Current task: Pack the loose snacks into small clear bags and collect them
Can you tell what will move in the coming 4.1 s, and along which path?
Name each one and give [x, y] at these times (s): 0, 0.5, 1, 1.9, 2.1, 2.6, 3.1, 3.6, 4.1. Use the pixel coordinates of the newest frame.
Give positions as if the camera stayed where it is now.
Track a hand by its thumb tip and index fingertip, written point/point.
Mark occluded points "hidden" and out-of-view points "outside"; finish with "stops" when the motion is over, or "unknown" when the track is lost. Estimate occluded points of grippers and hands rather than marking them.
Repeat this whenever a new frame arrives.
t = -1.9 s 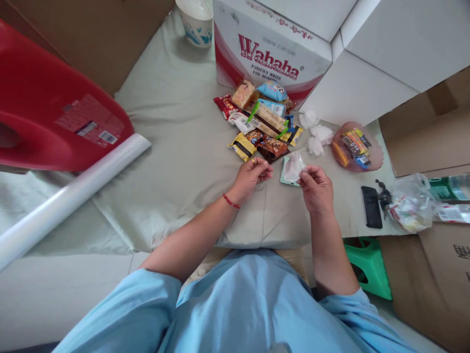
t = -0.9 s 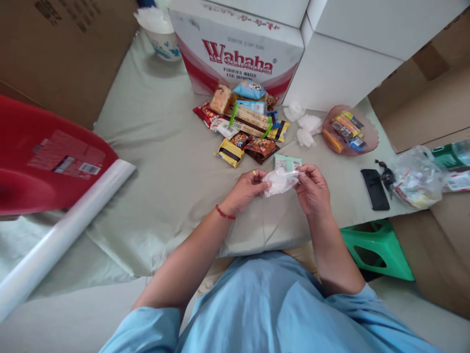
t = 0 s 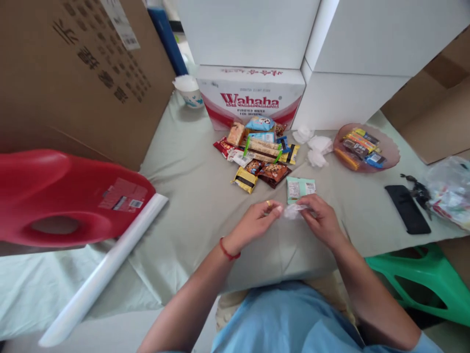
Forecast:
clear plastic wrap sheet: [292, 211] [294, 226] [266, 245] [281, 215] [273, 204] [269, 207] [271, 211] [279, 217] [280, 211]
left hand: [285, 208]/[282, 216] [297, 217]/[289, 227] [259, 236]/[253, 244] [276, 216]/[273, 215] [266, 210]/[263, 209] [264, 209]/[260, 210] [260, 208]/[259, 211] [263, 211]/[261, 215] [263, 217]/[259, 221]
right hand: [300, 210]/[297, 207] [295, 227]/[298, 225] unknown

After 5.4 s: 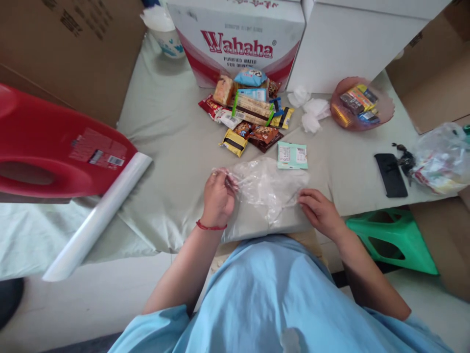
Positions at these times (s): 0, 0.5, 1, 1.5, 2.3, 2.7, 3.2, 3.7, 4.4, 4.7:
clear plastic wrap sheet: [266, 186] [249, 182] [243, 201] [254, 199] [258, 204] [262, 200] [271, 196] [264, 200] [263, 200] [257, 200]
green-edged cracker packet: [253, 109] [253, 109] [253, 109] [253, 109] [253, 109] [253, 109] [251, 106] [276, 165] [282, 188] [274, 188]
left hand: [232, 165]/[226, 175] [224, 163]/[224, 178] [199, 160]/[184, 150] [233, 213]/[241, 197] [242, 190]/[244, 174] [234, 187]/[238, 176] [240, 188]/[242, 171] [240, 191]/[241, 174] [238, 194]/[230, 173] [222, 194]/[212, 179]
right hand: [304, 203]/[297, 202] [265, 196]/[265, 186] [288, 176]/[290, 179] [296, 168]/[298, 165] [284, 218]/[274, 205] [292, 190]/[284, 190] [255, 111]/[260, 98] [284, 173]/[282, 162] [289, 190]/[283, 184] [275, 190]/[273, 183]

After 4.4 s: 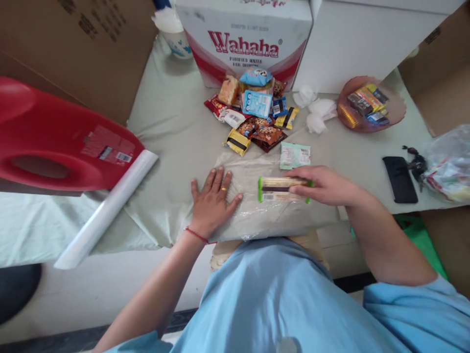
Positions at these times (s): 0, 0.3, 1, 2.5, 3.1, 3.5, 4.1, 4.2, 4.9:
clear plastic wrap sheet: [264, 201] [259, 201] [259, 200] [267, 205] [265, 204] [263, 208] [265, 192] [265, 192] [264, 188]
green-edged cracker packet: [283, 189] [276, 189] [275, 193] [270, 188] stops
left hand: [240, 194]/[232, 173] [224, 194]/[215, 179] [239, 221]/[228, 223] [247, 193]/[246, 174] [237, 204]/[246, 190] [223, 213]/[234, 200] [244, 233]/[251, 218] [251, 235]/[253, 219] [176, 188]/[175, 185]
right hand: [290, 192]/[284, 185] [277, 191]/[275, 184] [279, 203]/[271, 187] [276, 194]/[264, 179] [273, 200]/[264, 180] [298, 234]/[289, 206] [288, 173]/[286, 177] [287, 173]/[287, 176] [297, 166]/[294, 165]

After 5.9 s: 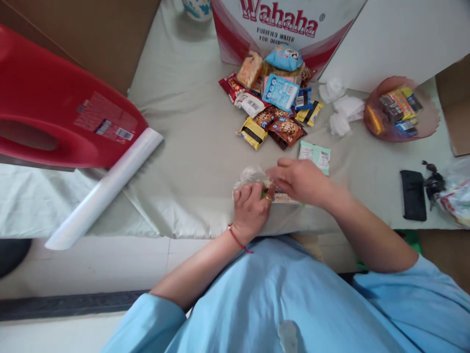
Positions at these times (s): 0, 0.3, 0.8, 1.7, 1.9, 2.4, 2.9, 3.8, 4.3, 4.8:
clear plastic wrap sheet: [270, 189] [280, 191] [278, 195] [294, 194] [295, 188] [290, 190] [273, 183] [274, 188] [352, 151] [413, 114]
green-edged cracker packet: [281, 193] [280, 191] [281, 196] [283, 193] [283, 187] [284, 189] [273, 183] [275, 188] [352, 151] [413, 114]
left hand: [267, 192]/[271, 190] [244, 196]/[249, 191] [230, 195]/[229, 203] [271, 199]/[272, 196] [280, 202]/[283, 185] [281, 207]/[284, 184] [281, 212]/[285, 200] [263, 200]/[262, 189] [269, 181]/[259, 173] [215, 194]/[214, 193]
right hand: [273, 180]/[269, 179] [277, 207]/[258, 200] [273, 203]/[264, 202] [279, 213]/[265, 205] [285, 213]/[274, 211] [312, 196]/[315, 195] [280, 181]/[275, 183] [287, 187]/[276, 176] [358, 160]/[365, 140] [414, 106]/[411, 111]

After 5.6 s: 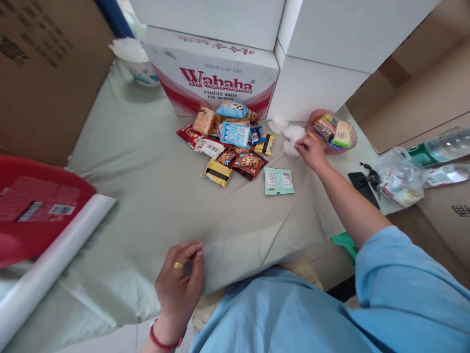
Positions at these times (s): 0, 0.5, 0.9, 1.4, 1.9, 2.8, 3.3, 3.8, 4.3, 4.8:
clear plastic wrap sheet: [294, 136] [282, 173] [263, 191] [268, 201] [265, 201] [253, 203] [261, 205] [261, 205] [258, 205] [260, 197]
left hand: [198, 252]/[202, 247] [255, 203]/[255, 202] [261, 193]/[255, 195] [253, 195]/[248, 195] [260, 205]/[255, 188] [254, 197]/[245, 194] [257, 203]/[248, 194] [249, 197]/[246, 191] [264, 201]/[258, 204] [250, 189]/[246, 196]
right hand: [292, 146]/[295, 147] [292, 176]/[292, 174] [271, 194]/[271, 194] [292, 190]/[287, 191] [271, 197]/[276, 202] [271, 193]/[275, 195] [260, 202]/[266, 203] [273, 200]/[276, 200] [260, 207]/[261, 203] [276, 198]/[279, 194]

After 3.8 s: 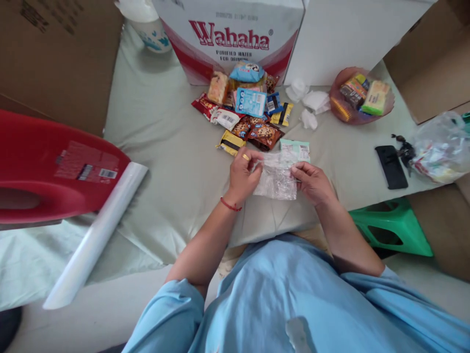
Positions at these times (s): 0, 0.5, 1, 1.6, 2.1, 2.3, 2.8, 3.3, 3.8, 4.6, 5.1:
clear plastic wrap sheet: [276, 176] [273, 176] [275, 169] [293, 163] [286, 177] [286, 184] [280, 186] [276, 189] [257, 180] [256, 190] [258, 201]
left hand: [265, 167]/[262, 161] [281, 169]/[274, 173] [267, 157]/[262, 165] [243, 142]/[250, 152] [277, 163]/[269, 159] [274, 159]/[268, 173] [265, 184]/[261, 174] [253, 178]/[255, 191] [218, 179]/[211, 185] [248, 175]/[238, 180] [206, 178]/[204, 185]
right hand: [290, 169]/[292, 171] [276, 175]/[277, 173] [293, 167]/[296, 164] [315, 170]/[317, 168] [311, 179]/[305, 177] [298, 195]/[303, 164] [313, 179]/[310, 172] [328, 162]/[317, 171] [291, 166]/[290, 169] [267, 179]/[268, 174] [297, 177]/[300, 183]

